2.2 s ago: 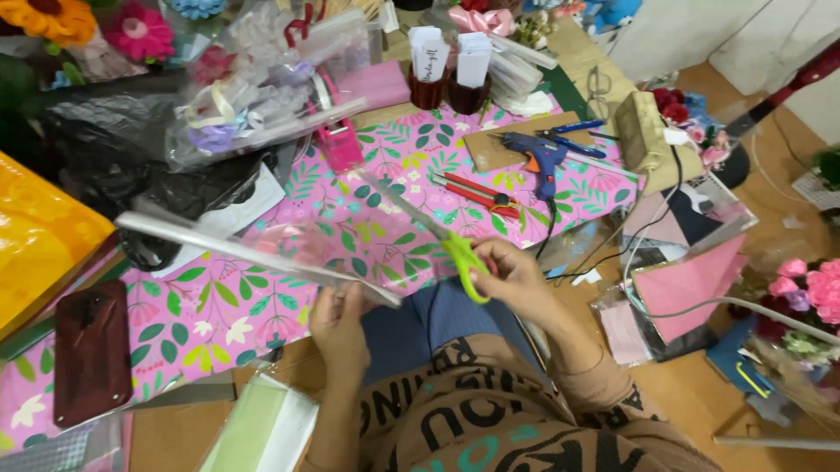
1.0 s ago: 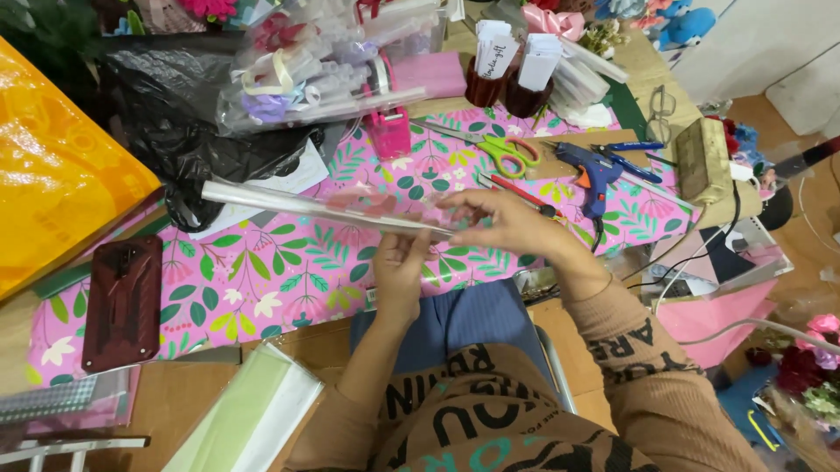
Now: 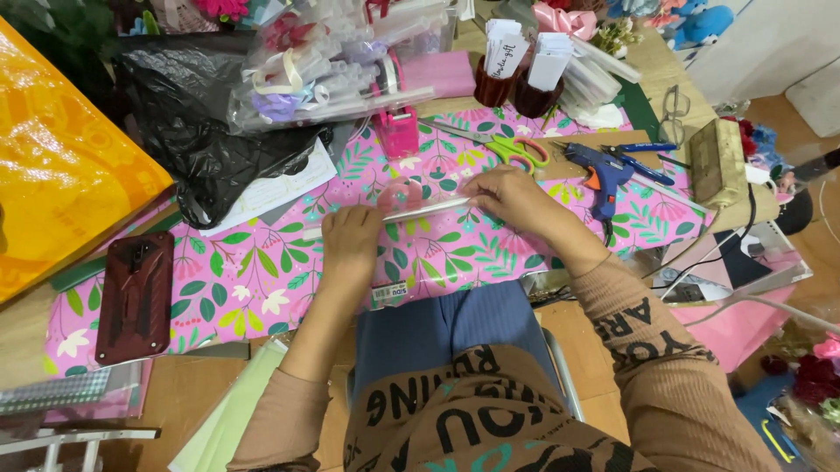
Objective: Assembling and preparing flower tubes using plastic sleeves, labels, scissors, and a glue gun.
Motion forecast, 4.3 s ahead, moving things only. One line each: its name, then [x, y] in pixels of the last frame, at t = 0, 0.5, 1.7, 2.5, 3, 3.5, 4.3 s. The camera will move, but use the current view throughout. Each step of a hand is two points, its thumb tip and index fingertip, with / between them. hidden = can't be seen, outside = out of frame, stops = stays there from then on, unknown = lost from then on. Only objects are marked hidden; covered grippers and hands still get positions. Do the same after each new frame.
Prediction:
clear plastic sleeve with pink ribbon handles: [400, 210] [398, 211] [418, 239] [417, 233] [407, 231] [418, 229] [417, 225]
red utility knife: [532, 203] [532, 203] [532, 203] [505, 188] [430, 241] [443, 239] [443, 239]
left hand: [372, 224]/[378, 218] [384, 226]/[382, 217] [396, 275]/[396, 267] [406, 267]/[410, 264] [405, 268]/[412, 261] [411, 269]/[403, 253] [391, 271]/[395, 265]
right hand: [466, 204]/[463, 196] [441, 214]/[436, 207] [478, 264]/[465, 257] [518, 205]/[505, 186] [442, 254]/[437, 244] [459, 222]/[454, 205] [518, 42]/[528, 43]

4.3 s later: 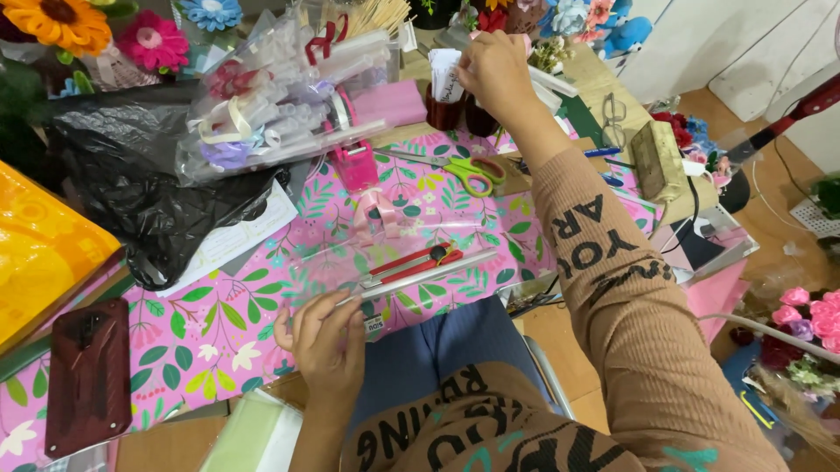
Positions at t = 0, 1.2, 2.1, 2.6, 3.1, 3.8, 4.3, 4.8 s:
blue glue gun: [550, 184] [550, 184] [558, 220] [481, 295] [476, 292] [476, 295] [474, 302] [473, 305]
narrow white '@floralia.gift' label: hidden [440, 297] [421, 279] [422, 289] [421, 291] [406, 286] [385, 282] [364, 283]
left hand: [357, 311]/[360, 304] [443, 299]/[437, 285] [418, 288]/[417, 269] [418, 299]/[416, 277] [419, 302]/[414, 277] [401, 299]/[397, 277] [382, 296]/[381, 275] [360, 298]/[362, 283]
right hand: [456, 70]/[466, 70] [562, 219]/[578, 211] [555, 252]/[564, 243] [486, 323]/[491, 282] [480, 317]/[480, 285] [482, 318]/[480, 284] [483, 324]/[478, 293] [482, 328]/[478, 291]

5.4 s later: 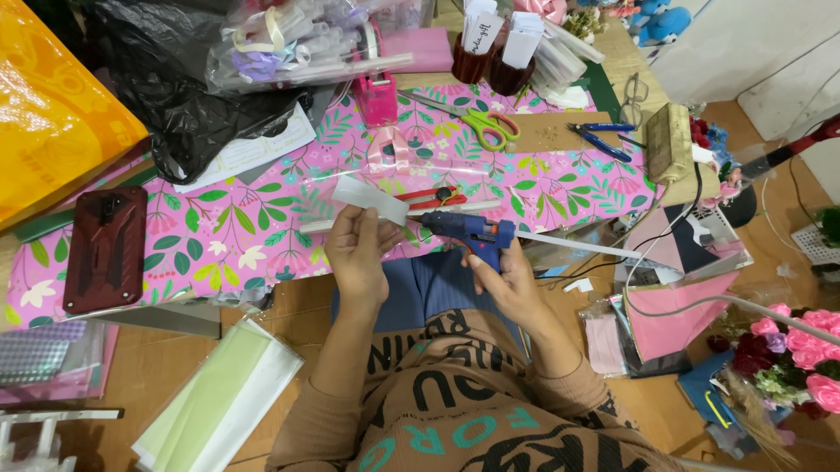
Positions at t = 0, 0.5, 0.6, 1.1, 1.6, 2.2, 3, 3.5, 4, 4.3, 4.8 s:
blue glue gun: [470, 232] [576, 160] [595, 137] [578, 142] stops
narrow white '@floralia.gift' label: [370, 199] [364, 205] [367, 207] [390, 209] [426, 248] [440, 267] [432, 212] [417, 188] [420, 187] [419, 188] [399, 181]
left hand: [370, 213]/[374, 203] [357, 222]/[351, 208] [367, 217]/[355, 204] [386, 213]/[390, 214] [417, 247]/[424, 254] [424, 274]/[439, 274] [341, 215]/[340, 207] [378, 202]/[373, 193] [382, 197]/[378, 190] [381, 199]/[377, 200] [367, 194]/[360, 201]
right hand: [476, 257]/[475, 229] [562, 179]/[563, 193] [586, 155]/[575, 171] [571, 148]/[587, 172] [458, 201]/[453, 191] [436, 229]/[430, 228] [460, 194]/[460, 191] [455, 171]/[456, 170] [458, 172]/[458, 173] [459, 174]/[462, 174] [437, 173]/[438, 173]

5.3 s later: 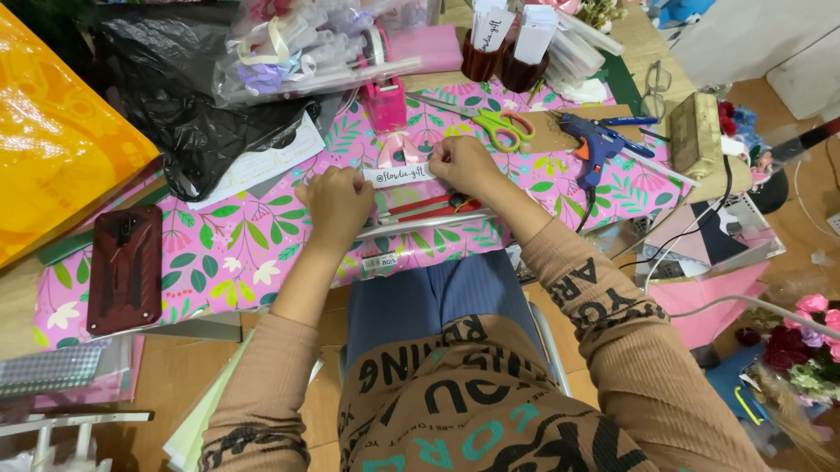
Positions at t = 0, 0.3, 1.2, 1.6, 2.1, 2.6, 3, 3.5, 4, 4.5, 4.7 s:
clear plastic sleeve with pink ribbon handles: [404, 202] [404, 202] [404, 202] [404, 202] [404, 202] [399, 203] [401, 205] [468, 88] [391, 188] [408, 194] [408, 194]
red utility knife: [429, 207] [429, 207] [429, 207] [429, 207] [429, 207] [427, 203] [428, 200] [571, 62] [430, 187] [422, 204] [423, 205]
narrow white '@floralia.gift' label: [399, 176] [399, 175] [400, 174] [401, 175] [402, 177] [400, 174] [400, 174] [501, 31] [423, 158] [417, 163] [417, 163]
left hand: [365, 188]/[360, 194] [366, 189]/[360, 192] [386, 181]/[380, 173] [415, 199]/[396, 184] [413, 199]/[393, 186] [427, 225]/[428, 224] [430, 223]/[434, 229] [423, 150]/[423, 142] [405, 204]/[389, 207] [387, 223]/[400, 240] [395, 237]/[401, 240]
right hand: [431, 167]/[434, 168] [430, 169]/[433, 169] [425, 171]/[402, 164] [412, 188]/[399, 182] [424, 181]/[422, 181] [433, 212]/[430, 198] [442, 210]/[434, 191] [574, 95]/[584, 64] [446, 198]/[435, 182] [441, 209]/[431, 200] [440, 210]/[431, 202]

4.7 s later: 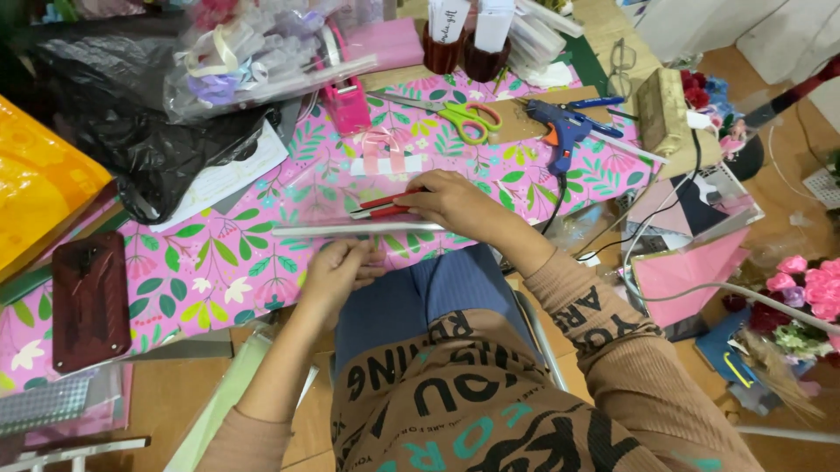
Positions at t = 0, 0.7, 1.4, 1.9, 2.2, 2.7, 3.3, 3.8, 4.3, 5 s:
blue glue gun: [560, 127] [560, 127] [560, 127] [560, 127] [560, 127] [560, 127] [560, 127] [563, 118] [546, 176] [464, 213]
wide white 'Kaye Kraft n' Love' label: hidden hidden hidden hidden [482, 284] [444, 252] [416, 268] [416, 262] [399, 226] [400, 225]
left hand: [365, 242]/[373, 244] [349, 281]/[360, 276] [367, 281]/[378, 278] [428, 250]/[410, 214] [461, 269]/[463, 261] [434, 264]/[426, 249] [409, 271]/[410, 265] [406, 271]/[418, 265] [392, 233]/[396, 215] [392, 235]/[392, 210]
right hand: [409, 210]/[400, 203] [494, 30]/[501, 9] [520, 5]/[521, 27] [486, 191]/[482, 198] [493, 262]/[487, 258] [480, 272]/[482, 278] [569, 146]/[584, 153] [565, 132]/[587, 150] [541, 208]/[526, 203] [454, 246]/[444, 229]

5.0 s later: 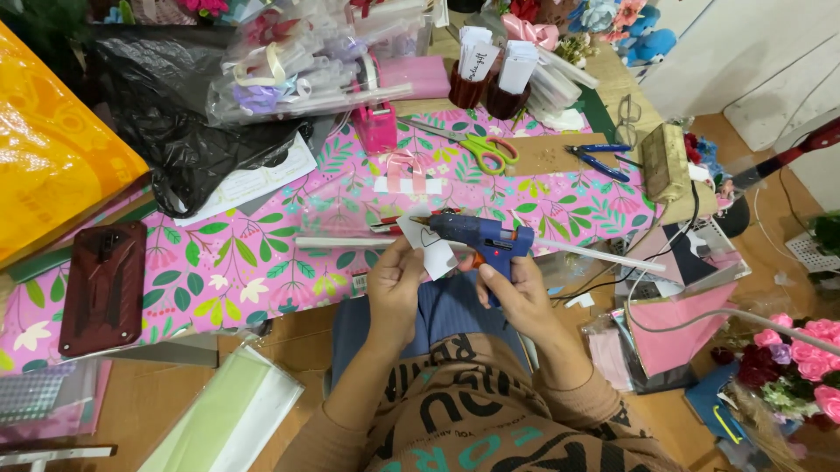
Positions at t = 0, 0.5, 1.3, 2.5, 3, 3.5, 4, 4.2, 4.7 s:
blue glue gun: [483, 237] [484, 235] [482, 244] [484, 258] [495, 248] [592, 161] [570, 168] stops
wide white 'Kaye Kraft n' Love' label: [427, 241] [427, 240] [410, 230] [387, 220] [387, 218] [423, 246] [407, 253] [418, 248] [411, 213]
left hand: [419, 250]/[420, 227] [419, 248]/[420, 227] [403, 243]/[404, 223] [381, 238]/[382, 214] [384, 238]/[385, 217] [394, 247]/[408, 239] [397, 254]/[416, 256] [407, 249]/[428, 250] [402, 242]/[413, 238]
right hand: [481, 264]/[473, 248] [485, 263]/[478, 248] [486, 272]/[478, 257] [487, 284]/[481, 278] [489, 270]/[497, 253] [585, 175]/[586, 205] [512, 216]/[513, 216] [456, 244]/[451, 238] [448, 212]/[449, 208]

